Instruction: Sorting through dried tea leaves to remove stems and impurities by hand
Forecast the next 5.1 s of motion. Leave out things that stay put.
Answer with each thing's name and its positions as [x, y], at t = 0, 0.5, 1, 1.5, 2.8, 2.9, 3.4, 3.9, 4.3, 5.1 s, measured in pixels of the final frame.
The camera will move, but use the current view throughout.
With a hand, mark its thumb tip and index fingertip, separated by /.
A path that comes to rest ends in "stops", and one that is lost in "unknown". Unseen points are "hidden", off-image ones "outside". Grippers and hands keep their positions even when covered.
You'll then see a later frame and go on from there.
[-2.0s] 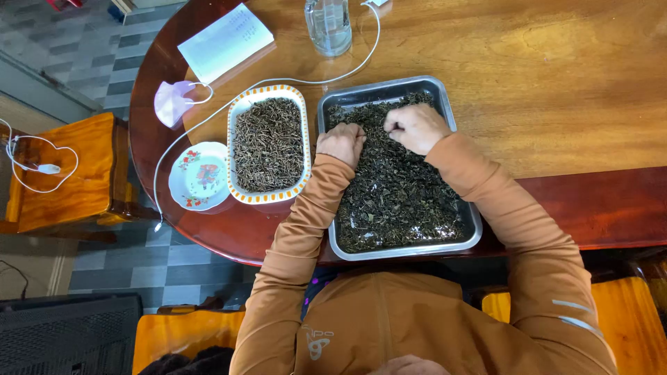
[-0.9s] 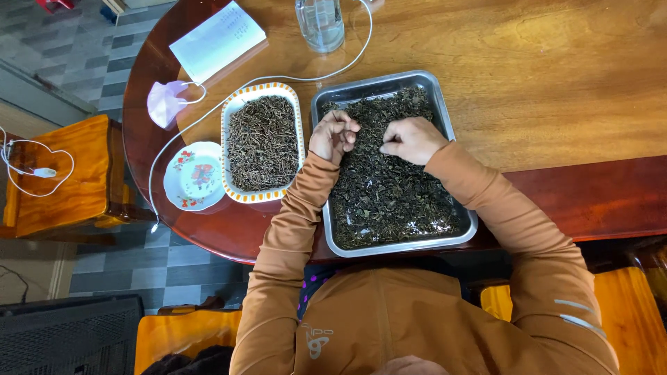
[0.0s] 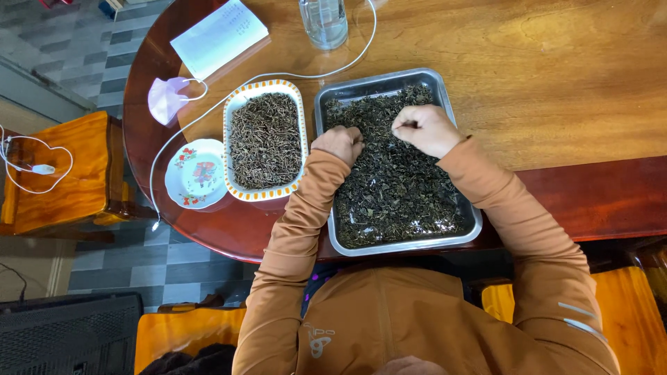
left hand: [360, 143]/[359, 143] [367, 127]/[368, 123] [347, 117]/[349, 113] [364, 121]/[364, 115] [359, 119]/[359, 119] [356, 124]/[354, 120] [341, 119]/[340, 114] [330, 145]/[329, 134] [323, 139]/[326, 133] [337, 137]/[332, 133]
right hand: [394, 130]/[392, 126] [396, 121]/[395, 123] [386, 123]/[383, 120] [408, 111]/[407, 106] [411, 139]/[409, 141] [404, 139]/[404, 137] [379, 126]/[379, 122] [407, 121]/[405, 121] [402, 122]/[402, 118] [407, 110]/[408, 105]

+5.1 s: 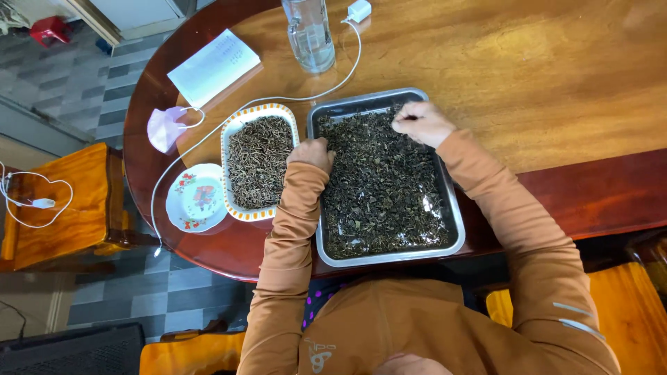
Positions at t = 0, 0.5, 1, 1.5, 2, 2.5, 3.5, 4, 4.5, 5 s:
left hand: [330, 154]/[325, 151] [334, 158]/[331, 157] [338, 155]/[337, 158] [341, 158]/[340, 155] [344, 152]/[343, 144] [347, 159]/[346, 158] stops
right hand: [395, 125]/[395, 120] [380, 151]/[386, 143] [388, 136]/[387, 128] [370, 142]/[370, 140] [393, 133]/[390, 124] [382, 133]/[381, 131] [384, 139]/[382, 137] [379, 140]/[380, 138] [400, 124]/[402, 128] [372, 135]/[374, 130]

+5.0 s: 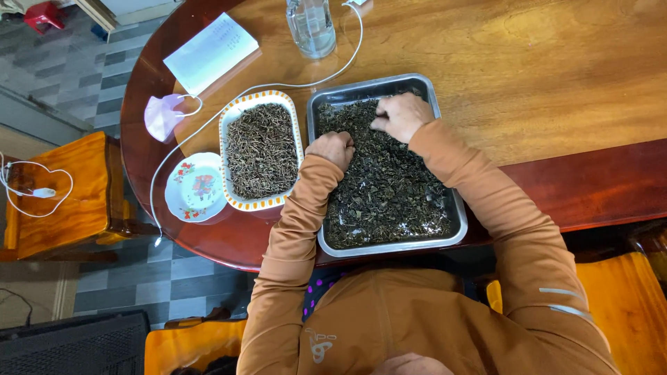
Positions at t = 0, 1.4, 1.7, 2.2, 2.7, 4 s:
left hand: [351, 147]/[350, 148] [341, 137]/[341, 132] [338, 137]/[336, 132] [337, 149]/[333, 146] [339, 146]/[337, 146] [330, 119]/[331, 117]
right hand: [376, 121]/[377, 116] [399, 126]/[395, 121] [379, 126]/[378, 128] [391, 111]/[394, 109] [377, 124]/[378, 121] [384, 112]/[384, 103]

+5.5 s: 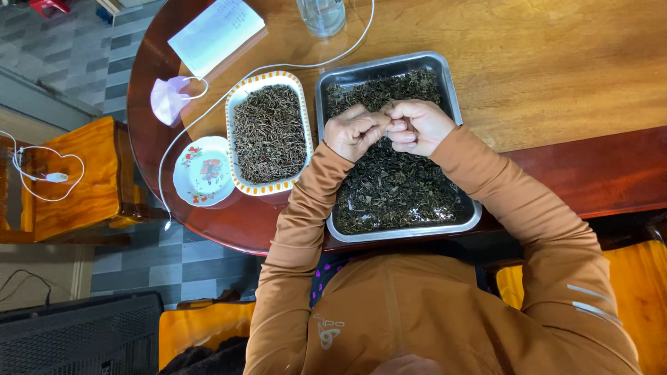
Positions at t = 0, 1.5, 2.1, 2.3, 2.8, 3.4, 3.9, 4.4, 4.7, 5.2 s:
left hand: [390, 124]/[382, 131] [323, 84]/[326, 81] [369, 122]/[371, 113] [366, 126]/[367, 117] [375, 128]/[373, 126] [368, 118]/[366, 122] [352, 96]/[350, 97] [365, 85]/[364, 77] [373, 117]/[375, 111] [370, 119]/[370, 118]
right hand: [389, 116]/[388, 118] [390, 113]/[395, 113] [387, 113]/[386, 110] [384, 110]/[385, 112] [402, 87]/[398, 82] [400, 83]/[398, 80] [406, 71]/[397, 74] [392, 113]/[391, 111] [399, 89]/[397, 88] [390, 120]/[390, 118]

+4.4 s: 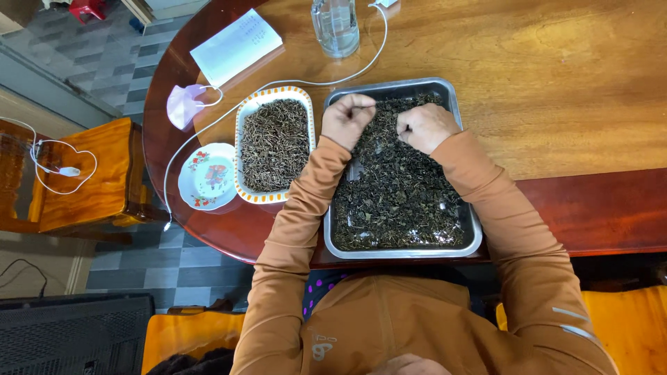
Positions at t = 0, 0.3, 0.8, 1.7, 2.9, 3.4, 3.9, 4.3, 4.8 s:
left hand: [375, 105]/[375, 97] [381, 137]/[384, 131] [378, 138]/[379, 138] [364, 111]/[365, 102] [372, 111]/[369, 116] [368, 112]/[368, 111] [388, 127]/[387, 123] [380, 130]/[381, 128] [378, 125]/[378, 125]
right hand: [400, 134]/[399, 132] [408, 111]/[407, 110] [398, 140]/[398, 139] [418, 100]/[411, 99] [414, 118]/[416, 114] [408, 116]/[407, 115] [427, 97]/[422, 94] [402, 130]/[403, 123] [406, 119]/[405, 117]

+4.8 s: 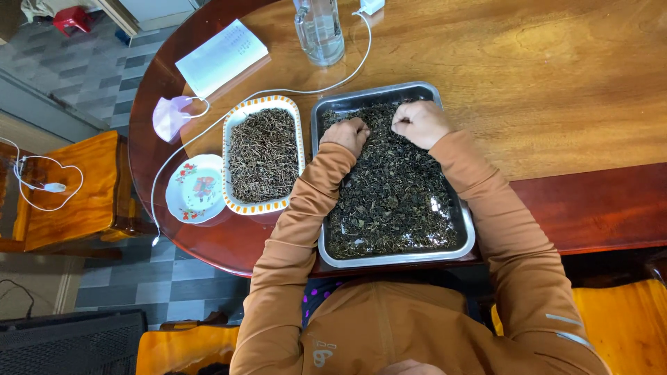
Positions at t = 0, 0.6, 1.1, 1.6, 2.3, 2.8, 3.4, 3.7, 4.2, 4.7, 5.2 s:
left hand: [366, 132]/[366, 132] [374, 136]/[376, 132] [371, 119]/[372, 114] [369, 121]/[373, 118] [373, 134]/[374, 132] [356, 118]/[355, 109] [374, 146]/[377, 144] [370, 142]/[371, 141] [366, 117]/[363, 125] [364, 138]/[357, 131] [366, 143]/[367, 143]
right hand: [393, 125]/[393, 123] [399, 111]/[396, 109] [415, 117]/[411, 115] [395, 136]/[393, 135] [397, 136]/[397, 136] [387, 145]/[385, 144] [397, 131]/[394, 126] [415, 131]/[415, 128] [387, 137]/[385, 134] [386, 130]/[383, 126] [404, 124]/[403, 119]

